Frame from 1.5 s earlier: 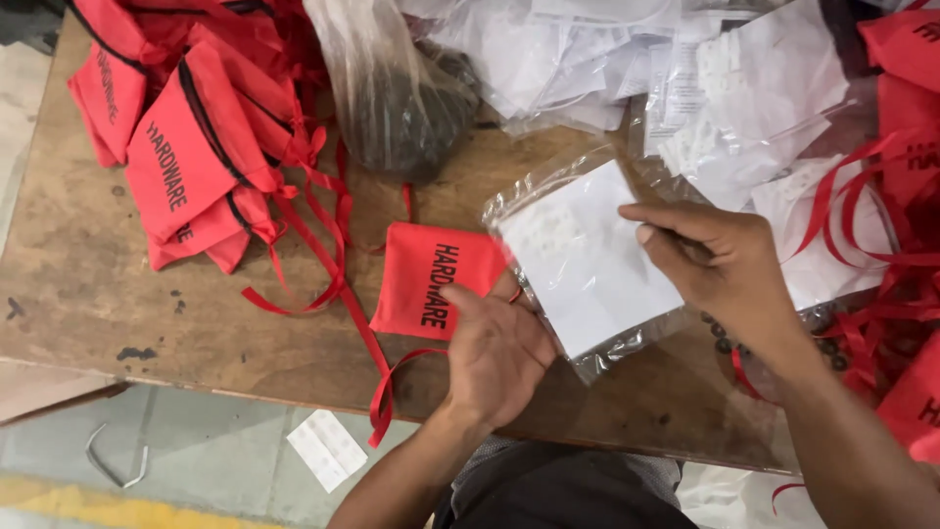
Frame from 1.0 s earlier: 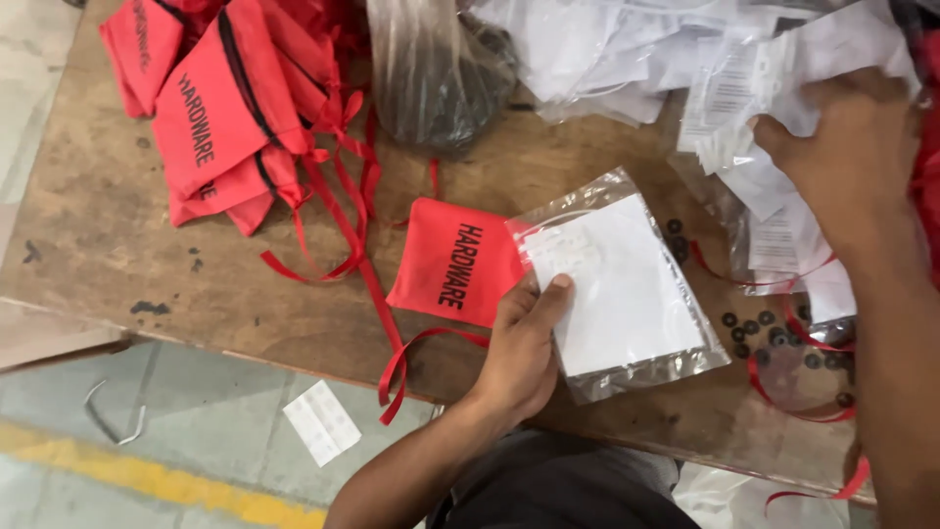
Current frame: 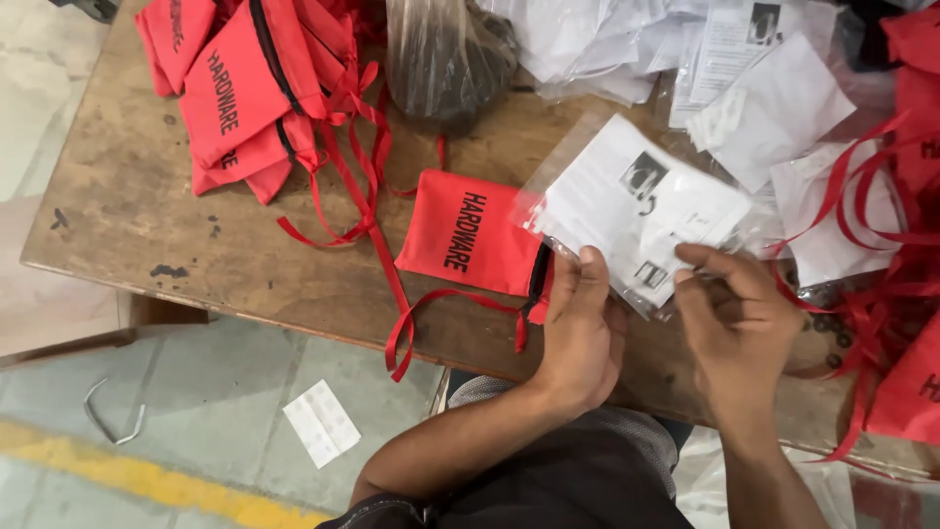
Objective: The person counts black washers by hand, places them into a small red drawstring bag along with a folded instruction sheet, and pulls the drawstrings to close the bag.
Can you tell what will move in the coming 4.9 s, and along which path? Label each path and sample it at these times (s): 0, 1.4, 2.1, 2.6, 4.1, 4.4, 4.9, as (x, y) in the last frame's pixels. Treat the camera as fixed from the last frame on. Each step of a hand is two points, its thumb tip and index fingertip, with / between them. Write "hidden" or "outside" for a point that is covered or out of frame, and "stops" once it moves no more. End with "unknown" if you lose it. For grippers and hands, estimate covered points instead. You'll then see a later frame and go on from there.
red HARDWARE drawstring bag: (473, 235) (473, 235) (498, 244) (482, 231) (516, 261) (537, 247) (533, 246)
printed instruction sheet in plastic sleeve: (646, 213) (672, 367) (619, 286) (566, 296) (571, 297) (583, 282) (580, 285)
left hand: (592, 251)/(601, 215) (608, 339)/(632, 328) (557, 264)/(542, 260) (557, 263)/(545, 256) (553, 270)/(562, 222) (526, 275)/(541, 229) (518, 283)/(531, 232)
right hand: (685, 278)/(690, 252) (679, 387)/(710, 365) (639, 286)/(636, 250) (572, 282)/(559, 261) (584, 304)/(591, 271) (553, 350)/(539, 323) (539, 353)/(544, 325)

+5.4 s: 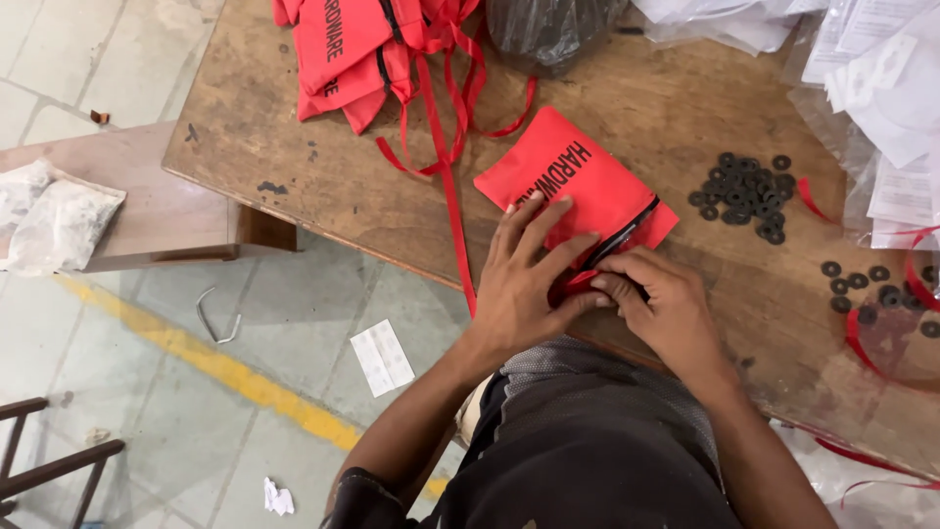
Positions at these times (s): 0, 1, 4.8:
left hand: (602, 303)/(592, 239) (532, 288)/(537, 280) (665, 303)/(674, 286)
right hand: (603, 278)/(600, 267) (616, 295)/(597, 269) (833, 304)/(838, 286)

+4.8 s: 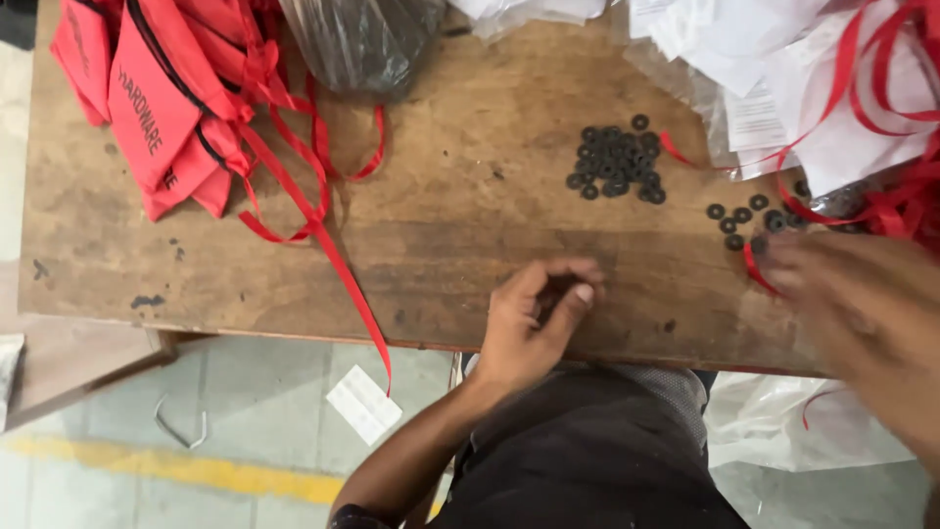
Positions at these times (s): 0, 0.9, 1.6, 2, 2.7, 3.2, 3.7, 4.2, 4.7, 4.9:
black washer: hidden hidden (508, 241) (519, 247) (513, 245) (514, 248) (511, 250) (510, 247) (515, 251) (517, 257)
black washer: hidden hidden (579, 197) (535, 237) (517, 220) stops
black washer: hidden hidden hidden hidden hidden (584, 178) (524, 233) stops
black washer: hidden hidden hidden hidden hidden hidden hidden (591, 161) (565, 217) (517, 256)
left hand: (589, 296)/(594, 275) (449, 239)/(510, 205) (441, 226)/(512, 199) (449, 225)/(530, 205) (441, 221)/(528, 205) (443, 224)/(527, 207) (437, 226)/(521, 205) (435, 225)/(518, 203) (438, 228)/(524, 208) (443, 232)/(527, 212)
right hand: (743, 270)/(746, 246) (573, 235)/(572, 216) (587, 212)/(585, 191) (549, 239)/(550, 223) (604, 196)/(601, 170) (593, 188)/(592, 169) (615, 242)/(606, 216) (601, 172)/(597, 150) (578, 220)/(571, 203) (537, 260)/(524, 241)

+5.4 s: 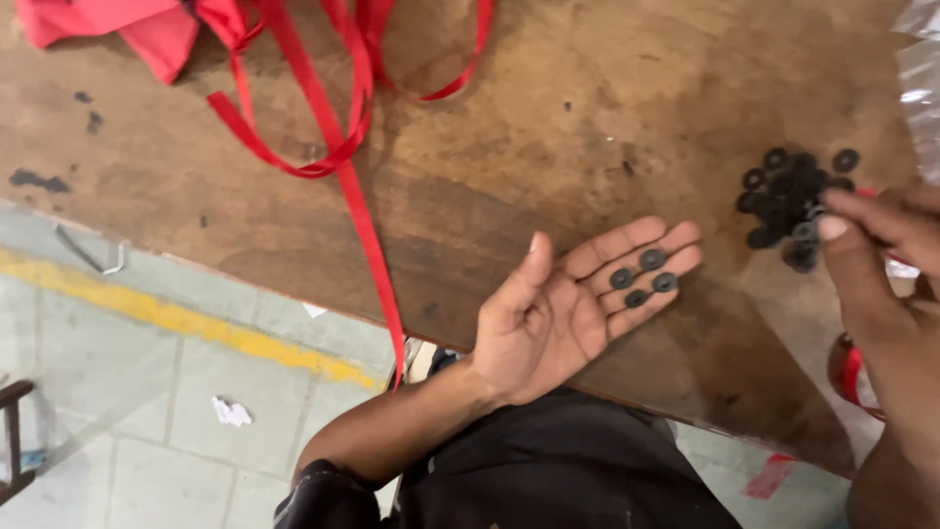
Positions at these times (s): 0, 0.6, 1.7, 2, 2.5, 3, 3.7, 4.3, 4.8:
black washer: hidden (727, 206) (747, 205) stops
left hand: (538, 228)/(663, 221) (543, 229)/(664, 226) (536, 228)/(662, 221) (537, 232)/(661, 224) (536, 237)/(660, 224) (531, 242)/(654, 227) (542, 243)/(665, 227) (533, 246)/(655, 228) (513, 235)/(652, 222)
right hand: (832, 230)/(832, 214) (729, 224)/(741, 195) (778, 199)/(792, 186) (741, 218)/(737, 179) (807, 354)/(814, 317) (751, 248)/(777, 212) (857, 313)/(863, 288) (712, 316)/(727, 292) (677, 357)/(688, 324)

